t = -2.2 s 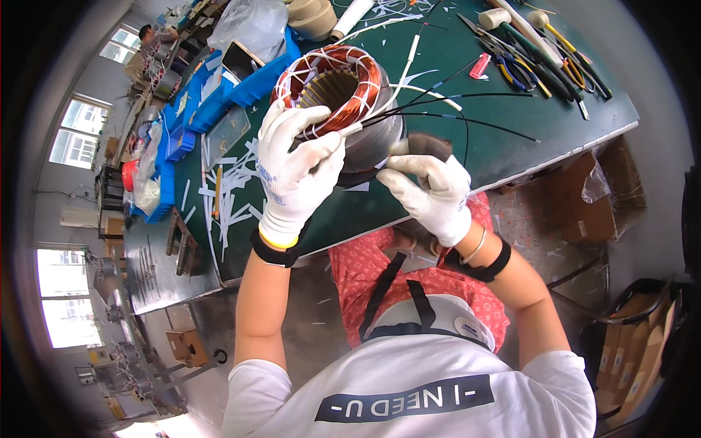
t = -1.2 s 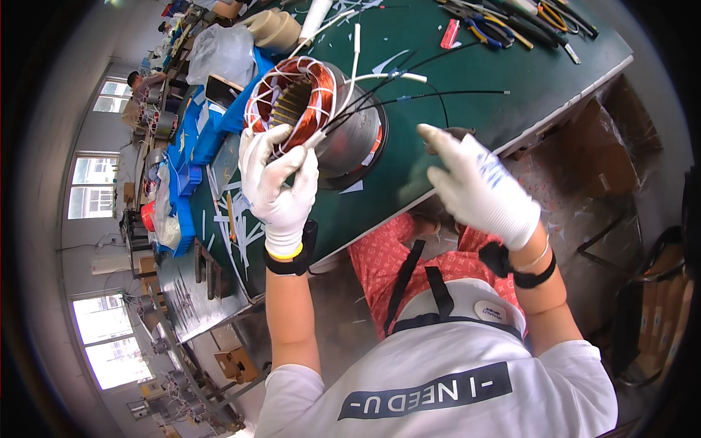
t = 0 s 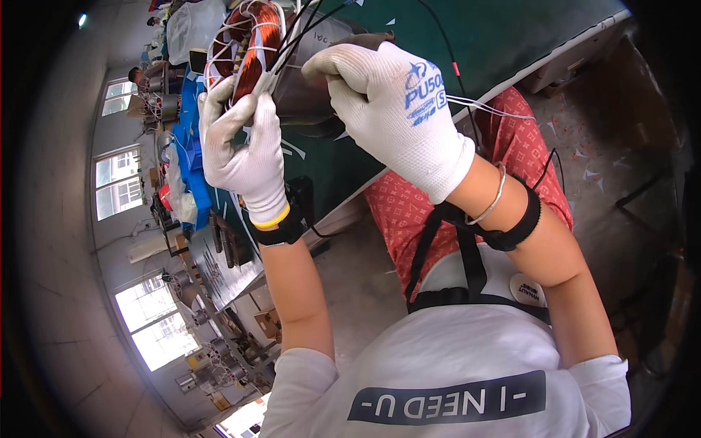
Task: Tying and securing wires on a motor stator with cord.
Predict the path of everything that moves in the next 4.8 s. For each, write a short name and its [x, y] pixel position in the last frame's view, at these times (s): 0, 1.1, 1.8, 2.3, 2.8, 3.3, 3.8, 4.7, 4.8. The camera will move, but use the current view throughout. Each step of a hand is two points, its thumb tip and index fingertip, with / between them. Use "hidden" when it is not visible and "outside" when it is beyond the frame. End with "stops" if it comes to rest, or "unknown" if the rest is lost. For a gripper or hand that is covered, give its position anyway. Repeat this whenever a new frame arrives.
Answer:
white binding cord: [476, 105] [496, 109] [455, 94] [453, 73] [453, 63] [453, 53] [456, 67] [460, 93] [448, 93]
bundle of black lead wires with white sleeve: [298, 38] [311, 59] [325, 75] [322, 45] [329, 34] [330, 49] [313, 21] [316, 39] [313, 39]
thin metal lacing needle: [294, 67] hidden hidden hidden hidden hidden hidden [304, 89] [294, 91]
left hand: [265, 96]/[251, 97] [268, 113]/[255, 120] [273, 114]/[254, 119] [286, 110]/[260, 108] [291, 102]/[263, 98] [288, 103]/[260, 98] [286, 102]/[266, 97] [279, 101]/[265, 98] [276, 100]/[262, 98]
right hand: [340, 80]/[314, 73] [337, 77]/[327, 42] [284, 87]/[281, 85] [285, 71]/[278, 53] [293, 58]/[291, 50] [295, 72]/[290, 65] [273, 63]/[272, 64] [324, 125]/[316, 108] [310, 125]/[309, 107]

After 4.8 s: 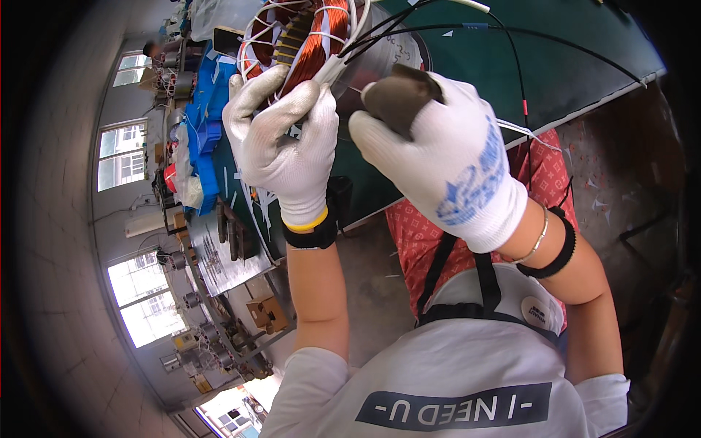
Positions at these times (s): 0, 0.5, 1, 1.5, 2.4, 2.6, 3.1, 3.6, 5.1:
white binding cord: [519, 129] [513, 134] [515, 129] [506, 158] [494, 150] [493, 142] [453, 154] [346, 193] [376, 100]
bundle of black lead wires with white sleeve: [378, 35] [383, 34] [398, 37] [399, 47] [399, 56] [397, 54] [515, 22] [401, 42] [413, 41]
thin metal lacing needle: [355, 90] hidden hidden hidden [336, 101] [335, 99] hidden hidden hidden
left hand: [324, 94]/[312, 90] [330, 93]/[315, 89] [332, 93]/[318, 89] [323, 101]/[312, 97] [320, 111]/[308, 106] [321, 105]/[307, 101] [330, 99]/[316, 96] [328, 87]/[317, 86] [346, 102]/[341, 90]
right hand: [368, 131]/[369, 111] [350, 143]/[358, 130] [368, 138]/[354, 127] [371, 145]/[359, 144] [336, 159]/[340, 151] [344, 152]/[338, 136] [331, 90]/[277, 72] [162, 78]/[164, 36] [403, 138]/[408, 126]

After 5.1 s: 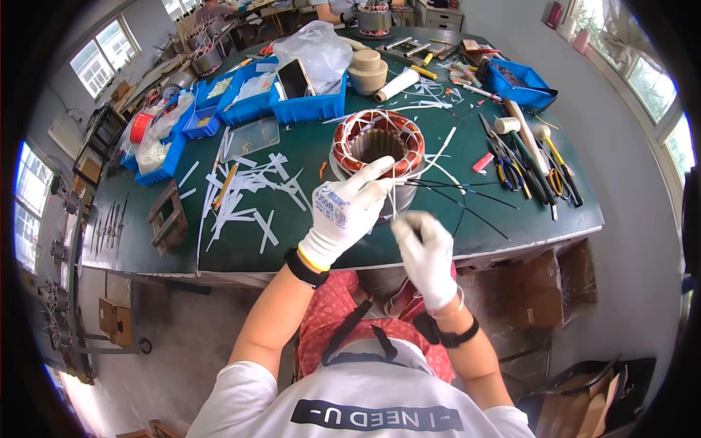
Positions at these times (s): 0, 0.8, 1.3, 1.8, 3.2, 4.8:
white binding cord: [394, 199] [404, 289] [399, 224] [400, 220] [398, 206] [394, 182]
right hand: [398, 225]/[400, 221] [460, 431]/[463, 433] [418, 239]/[415, 224] [403, 250]/[402, 240] [412, 230]/[400, 233] [396, 208]/[396, 200]

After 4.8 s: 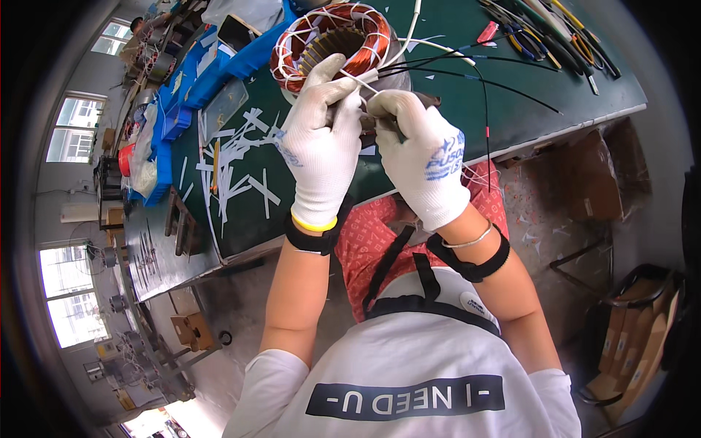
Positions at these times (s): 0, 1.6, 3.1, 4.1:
white binding cord: [365, 87] [445, 180] [383, 117] [532, 79]
bundle of black lead wires with white sleeve: [422, 67] [431, 64] [443, 61] [439, 90]
left hand: [349, 93]/[348, 81] [357, 90]/[354, 88] [351, 92]/[385, 78] [486, 156]/[498, 103]
right hand: [383, 118]/[375, 108] [496, 328]/[491, 329] [375, 163]/[371, 164] unknown

